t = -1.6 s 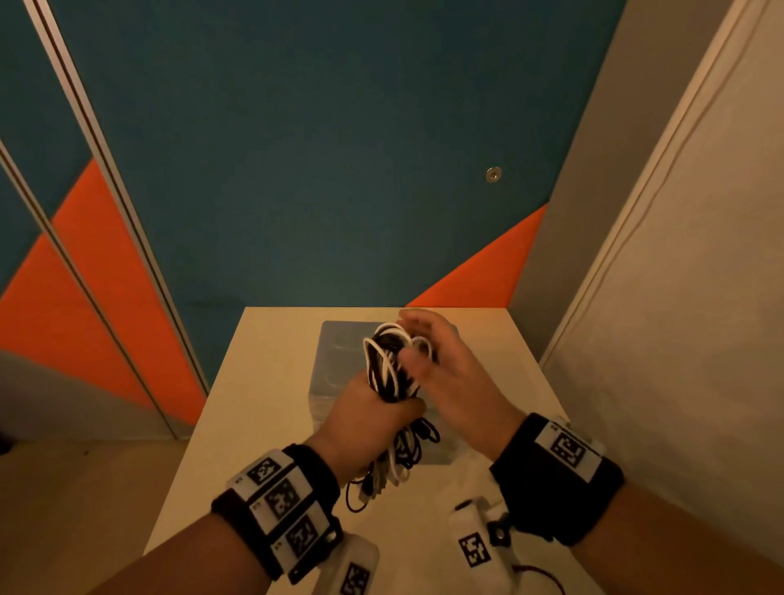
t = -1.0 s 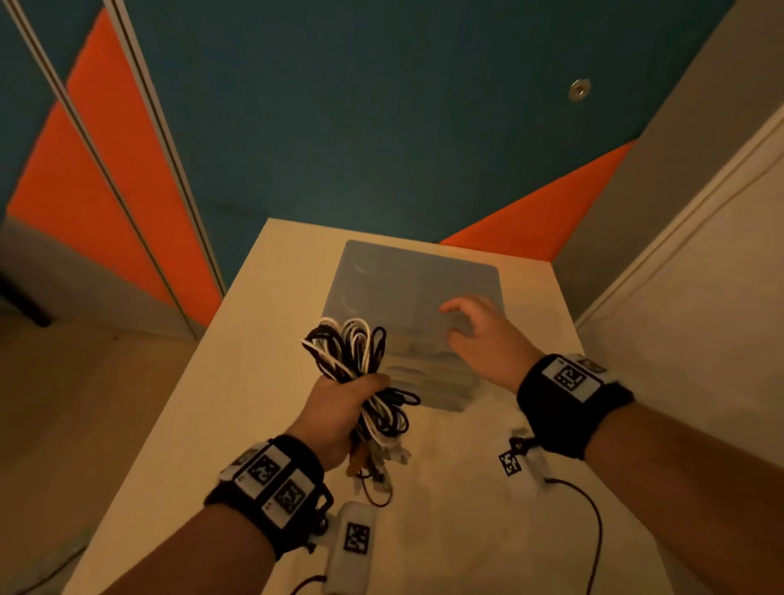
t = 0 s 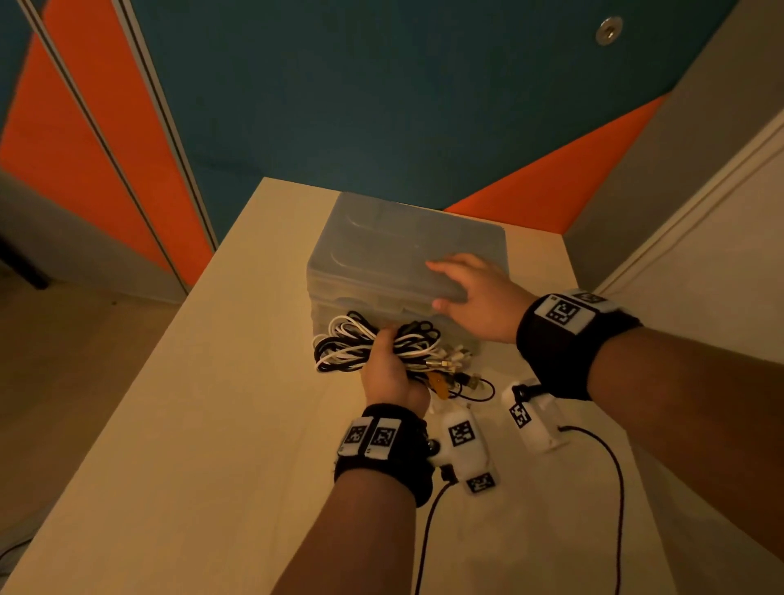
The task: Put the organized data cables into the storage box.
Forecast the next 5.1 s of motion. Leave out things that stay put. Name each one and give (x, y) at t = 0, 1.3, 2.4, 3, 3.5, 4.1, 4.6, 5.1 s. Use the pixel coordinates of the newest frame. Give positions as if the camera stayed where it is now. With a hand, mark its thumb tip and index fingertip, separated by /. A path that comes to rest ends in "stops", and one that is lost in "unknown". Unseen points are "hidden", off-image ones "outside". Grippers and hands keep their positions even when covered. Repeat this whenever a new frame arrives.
bundle of black and white data cables: (386, 351) (323, 451) (358, 252) (357, 258) (419, 281) (416, 348) (400, 342) (401, 336)
clear plastic drawer: (392, 319) (395, 360) (393, 355) (391, 367) (397, 363) stops
left hand: (404, 326)/(408, 323) (337, 417)/(347, 414) (386, 238)/(398, 242) (382, 240)/(388, 244) (437, 302)/(452, 274) (439, 365)/(446, 347) (423, 352)/(429, 338) (425, 365)/(434, 307)
right hand: (433, 299)/(429, 260) (436, 302)/(434, 263) (451, 411)/(448, 418) (453, 420)/(447, 419) (546, 353)/(530, 335) (457, 293)/(468, 259) (461, 294)/(469, 258) (450, 381)/(441, 298)

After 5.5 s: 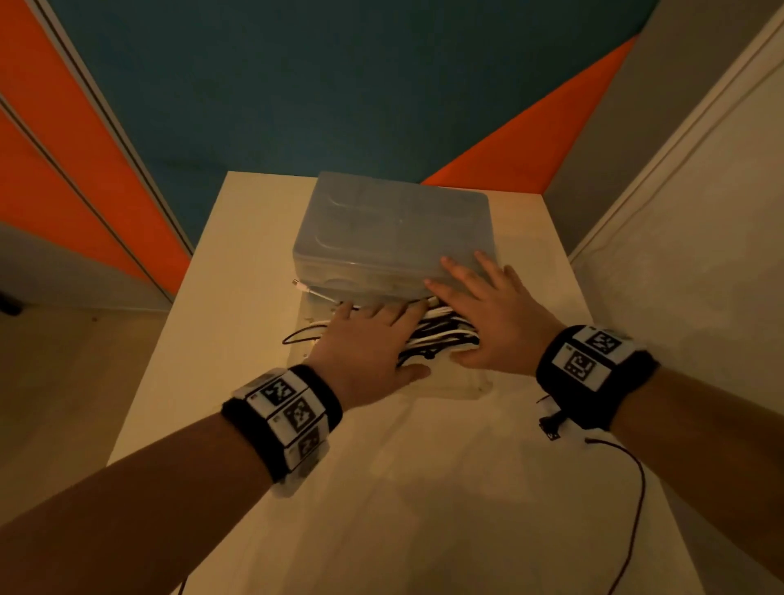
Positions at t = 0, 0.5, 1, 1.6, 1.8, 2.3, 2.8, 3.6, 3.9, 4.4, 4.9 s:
left hand: (427, 365)/(422, 300) (407, 352)/(424, 307) (409, 343)/(425, 301) (394, 356)/(433, 319) (398, 338)/(433, 305) (423, 379)/(413, 316) (402, 371)/(402, 333) (417, 352)/(392, 345) (412, 347)/(382, 339) (415, 356)/(366, 315) (411, 357)/(360, 309)
right hand: (447, 364)/(430, 278) (416, 286)/(421, 218) (426, 288)/(424, 229) stops

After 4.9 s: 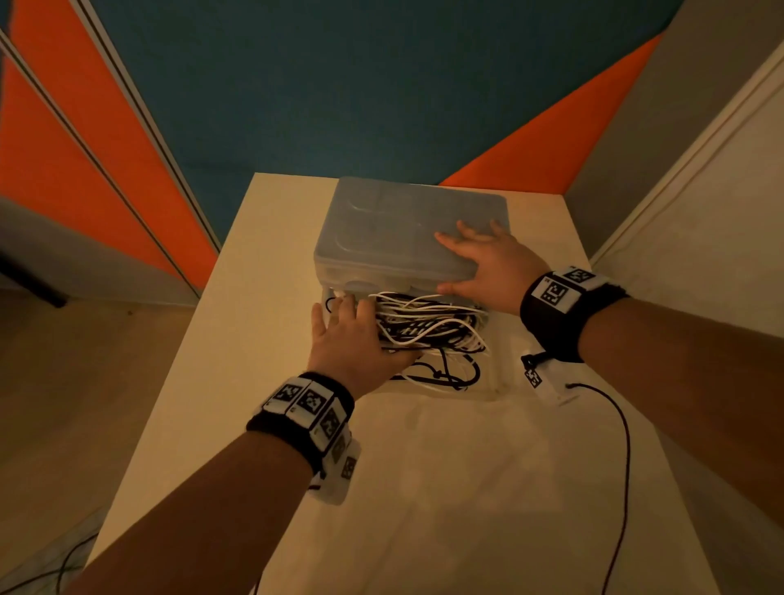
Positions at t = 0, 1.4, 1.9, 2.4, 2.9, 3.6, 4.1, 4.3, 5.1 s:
left hand: (422, 350)/(374, 303) (462, 370)/(457, 308) (451, 358)/(460, 319) (455, 352)/(460, 322) (459, 356)/(456, 326) (456, 355)/(459, 328) (454, 351)/(458, 315) (453, 355)/(463, 320) (454, 377)/(451, 331)
right hand: (437, 287)/(439, 228) (438, 277)/(437, 230) (438, 277)/(437, 230) (439, 276)/(439, 230) (477, 298)/(511, 235) (467, 307)/(482, 293) (498, 284)/(510, 217) (458, 302)/(452, 229) (451, 282)/(442, 234)

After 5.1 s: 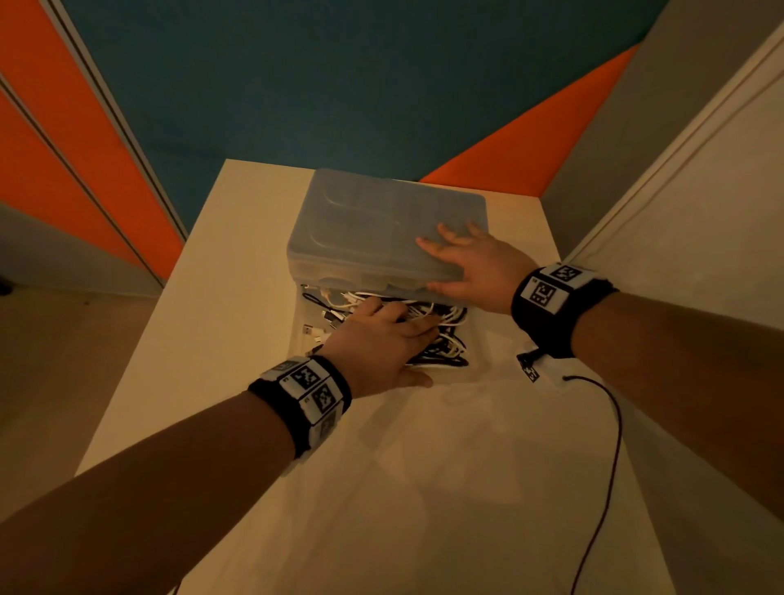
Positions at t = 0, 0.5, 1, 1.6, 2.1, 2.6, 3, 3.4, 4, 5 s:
bundle of black and white data cables: (390, 329) (388, 325) (390, 312) (384, 312) (382, 317) (381, 318) (383, 317) (382, 318) (385, 320) (391, 308)
clear plastic drawer: (385, 337) (381, 333) (379, 320) (377, 320) (375, 324) (376, 327) (376, 327) (375, 326) (376, 325) (385, 317)
left hand: (429, 380)/(427, 332) (399, 368)/(413, 321) (392, 338)/(402, 308) (412, 371)/(402, 329) (381, 346)/(376, 298) (359, 360)/(362, 320) (347, 350)/(388, 311) (361, 345)/(403, 309) (375, 345)/(402, 316) (349, 308)/(331, 243)
right hand: (429, 284)/(420, 234) (424, 281)/(416, 233) (427, 284)/(417, 237) (426, 283)/(415, 235) (425, 288)/(415, 239) (464, 320)/(482, 280) (428, 309)/(456, 312) (425, 308)/(446, 314) (430, 292)/(437, 231) (439, 317)/(497, 268)

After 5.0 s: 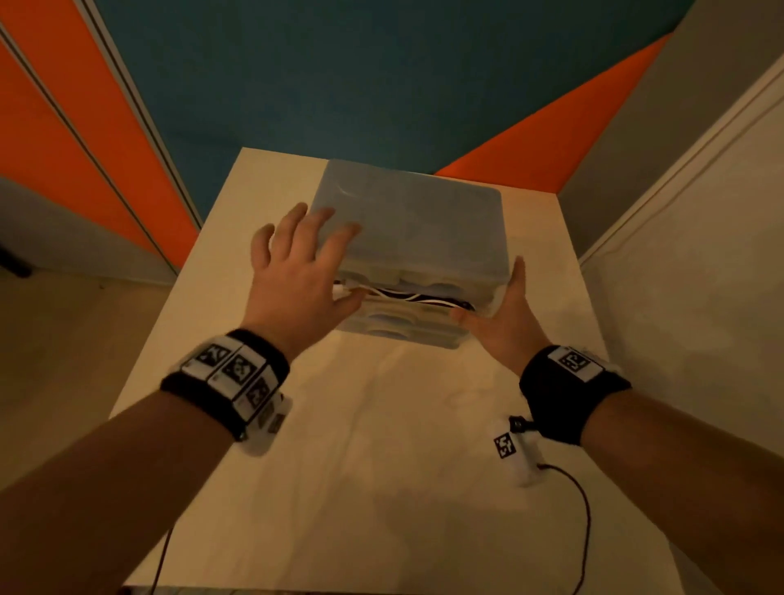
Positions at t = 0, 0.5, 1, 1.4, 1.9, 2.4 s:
left hand: (362, 295)/(347, 230) (355, 284)/(345, 228) (357, 272)/(365, 212) (364, 308)/(369, 221) (363, 291)/(368, 222) (348, 287)/(362, 221)
right hand: (453, 308)/(513, 260) (446, 297)/(470, 288) (452, 305)/(463, 291) (455, 317)/(490, 225) (453, 301)/(470, 241) (462, 304)/(473, 243)

